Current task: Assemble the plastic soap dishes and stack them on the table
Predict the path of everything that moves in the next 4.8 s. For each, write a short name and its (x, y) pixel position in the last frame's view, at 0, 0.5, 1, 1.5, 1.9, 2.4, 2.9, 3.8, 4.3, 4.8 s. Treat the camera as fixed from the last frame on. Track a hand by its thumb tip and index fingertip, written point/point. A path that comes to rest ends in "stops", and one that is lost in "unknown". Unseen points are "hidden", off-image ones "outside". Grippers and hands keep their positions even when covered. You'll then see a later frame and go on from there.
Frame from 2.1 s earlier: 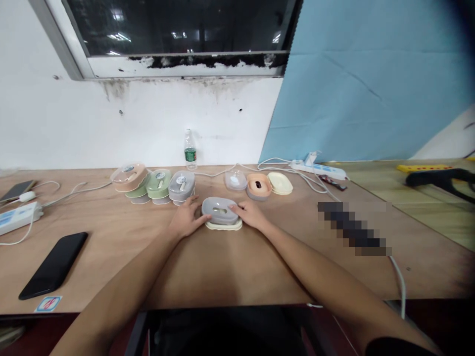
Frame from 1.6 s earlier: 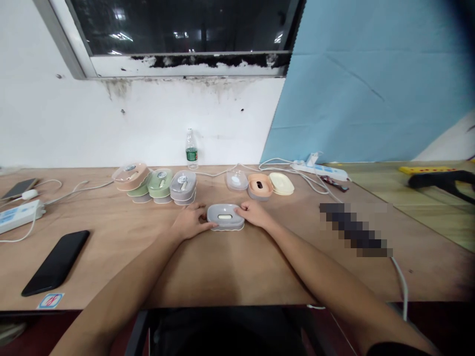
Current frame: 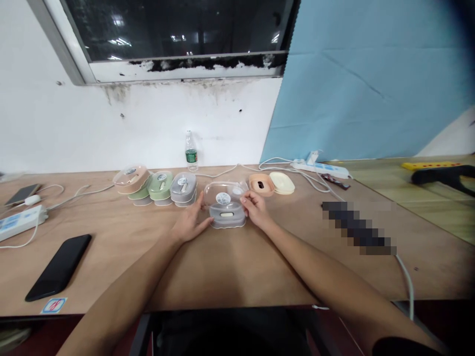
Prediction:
gray slotted soap dish tray: (227, 216) (228, 216) (228, 214) (226, 214) (222, 217) (182, 179) (157, 181) stops
clear soap dish lid: (225, 196) (227, 210) (227, 209) (225, 209) (222, 211) (182, 176) (156, 176) stops
cream soap dish base: (283, 182) (283, 182) (283, 182) (283, 182) (283, 182) (283, 182) (283, 182) (281, 181) (290, 170) (217, 219)
left hand: (211, 219)/(204, 192) (216, 223)/(214, 215) (215, 223)/(216, 208) (215, 223)/(213, 208) (215, 236)/(214, 204) (184, 198)/(164, 179) (167, 187)/(141, 177) (192, 205)/(189, 196) (208, 220)/(209, 215) (210, 224)/(210, 209)
right hand: (241, 197)/(243, 202) (237, 203)/(249, 210) (239, 204)/(247, 208) (237, 206)/(244, 206) (236, 206)/(239, 208) (236, 203)/(238, 207) (234, 206)/(237, 208) (283, 185)/(284, 182) (282, 183)/(285, 182) (229, 223)/(229, 216)

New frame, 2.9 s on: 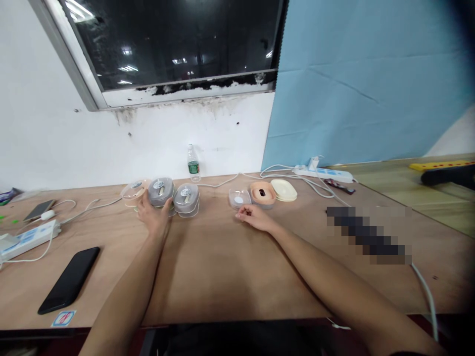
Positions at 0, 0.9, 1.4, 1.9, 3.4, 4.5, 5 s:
cream soap dish base: (284, 189) (282, 188) (289, 177) (219, 229) (223, 240) stops
peach slotted soap dish tray: (263, 192) (263, 192) (263, 192) (263, 192) (220, 223) stops
left hand: (170, 198)/(146, 190) (194, 215)/(191, 206) (211, 230)/(211, 225) (212, 233)/(212, 218) (207, 215)/(204, 207) (215, 241)/(213, 216) (213, 236)/(209, 211)
right hand: (236, 215)/(239, 217) (285, 192)/(285, 189) (283, 190)/(286, 189) (231, 233)/(231, 225) (232, 214)/(235, 214) (239, 207)/(237, 201) (244, 205)/(242, 201)

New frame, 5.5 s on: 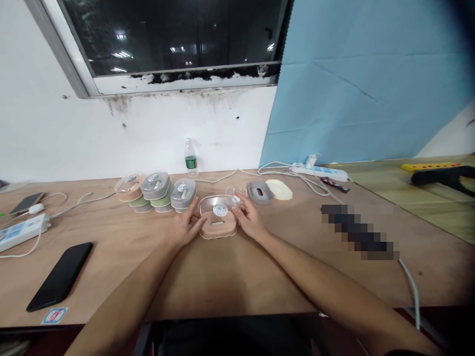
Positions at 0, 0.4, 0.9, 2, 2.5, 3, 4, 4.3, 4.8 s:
peach slotted soap dish tray: (218, 226) (218, 225) (217, 224) (179, 190) stops
clear soap dish lid: (220, 208) (219, 214) (217, 217) (178, 184) stops
cream soap dish base: (280, 189) (280, 189) (280, 189) (280, 189) (280, 189) (281, 186) (280, 174) (218, 217) (218, 230)
left hand: (203, 218)/(198, 199) (206, 219)/(202, 208) (207, 229)/(205, 210) (187, 203)/(160, 187) (184, 202)/(162, 190) (183, 200)/(163, 188) (201, 219)/(202, 216) (201, 219)/(202, 206) (212, 237)/(212, 220)
right hand: (233, 209)/(234, 196) (229, 211)/(226, 208) (227, 213)/(224, 210) (231, 211)/(229, 211) (231, 211)/(230, 211) (266, 190)/(263, 187) (277, 188)/(279, 185) (232, 228)/(232, 226) (257, 199)/(256, 195)

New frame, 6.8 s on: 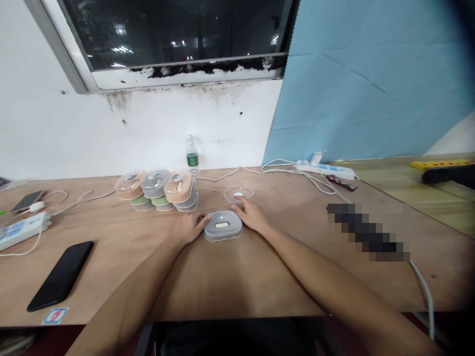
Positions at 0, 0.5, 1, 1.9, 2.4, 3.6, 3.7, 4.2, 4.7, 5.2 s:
gray slotted soap dish tray: (223, 225) (222, 224) (222, 224) (221, 222) (220, 216) (211, 203) (210, 201) (209, 198) stops
clear soap dish lid: (238, 194) (237, 195) (220, 208) (220, 216) (219, 210) (211, 198) (210, 196) (209, 193) stops
left hand: (210, 217)/(207, 222) (209, 218)/(206, 209) (207, 222)/(198, 197) (205, 214)/(206, 208) (211, 223)/(210, 208) (214, 225)/(212, 203) (214, 225)/(211, 203) (211, 221)/(210, 211) (209, 221)/(208, 211) (208, 220)/(207, 205)
right hand: (233, 206)/(234, 197) (237, 207)/(249, 204) (238, 207)/(236, 215) (231, 212)/(246, 225) (232, 211)/(244, 218) (220, 215)/(221, 208) (221, 212)/(220, 206) (222, 217)/(219, 208) (223, 220)/(220, 212) (210, 208)/(210, 190)

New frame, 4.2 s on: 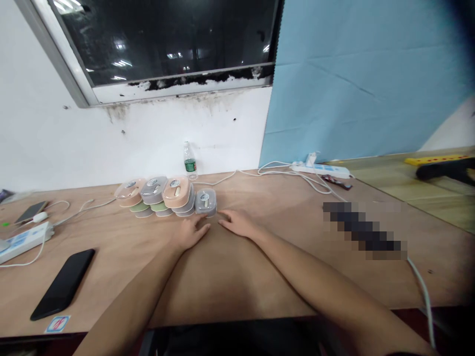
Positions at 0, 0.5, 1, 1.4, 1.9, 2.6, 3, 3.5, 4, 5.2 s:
cream soap dish base: hidden hidden hidden hidden (220, 236) (220, 235) hidden hidden hidden (219, 220)
gray slotted soap dish tray: (206, 203) (206, 203) (203, 202) (212, 219) (218, 222) (217, 219) (217, 218) (217, 218) (217, 217) (238, 180)
clear soap dish lid: (206, 198) (206, 198) (203, 197) (211, 213) (215, 211) (233, 198) (248, 190) (247, 187) (234, 184) hidden
left hand: (208, 224)/(207, 214) (207, 224)/(206, 214) (205, 223)/(204, 209) (205, 220)/(203, 208) (210, 228)/(203, 207) (209, 230)/(207, 212) (209, 229)/(207, 213) (209, 229)/(207, 214) (212, 233)/(208, 212) (210, 227)/(209, 210)
right hand: (220, 220)/(216, 211) (220, 222)/(217, 215) (208, 211)/(207, 194) (219, 236)/(213, 209) (223, 214)/(218, 203) (243, 197)/(241, 197) (244, 195)/(246, 190) (245, 194)/(248, 193) (244, 190)/(243, 183) (247, 184)/(243, 189)

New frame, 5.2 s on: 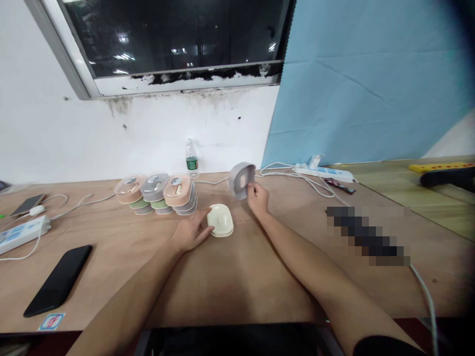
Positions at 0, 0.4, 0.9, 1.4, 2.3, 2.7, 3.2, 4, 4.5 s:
cream soap dish base: (220, 221) (220, 220) (220, 220) (220, 220) (220, 220) (220, 220) (221, 220) (235, 182) (280, 174)
gray slotted soap dish tray: (241, 181) (265, 178) (256, 183) (250, 185) stops
left hand: (211, 228)/(211, 210) (213, 232)/(215, 217) (214, 237)/(215, 221) (215, 237)/(214, 221) (215, 236)/(215, 221) (215, 236)/(215, 223) (215, 236)/(214, 224) (197, 217)/(194, 203) (187, 202)/(180, 187)
right hand: (250, 186)/(245, 190) (276, 183)/(275, 190) (257, 186)/(266, 184) (249, 191)/(255, 189) (230, 194)/(232, 191) (235, 190)/(238, 189) (234, 193)/(238, 187) (239, 192)/(238, 190) (277, 182)/(278, 183)

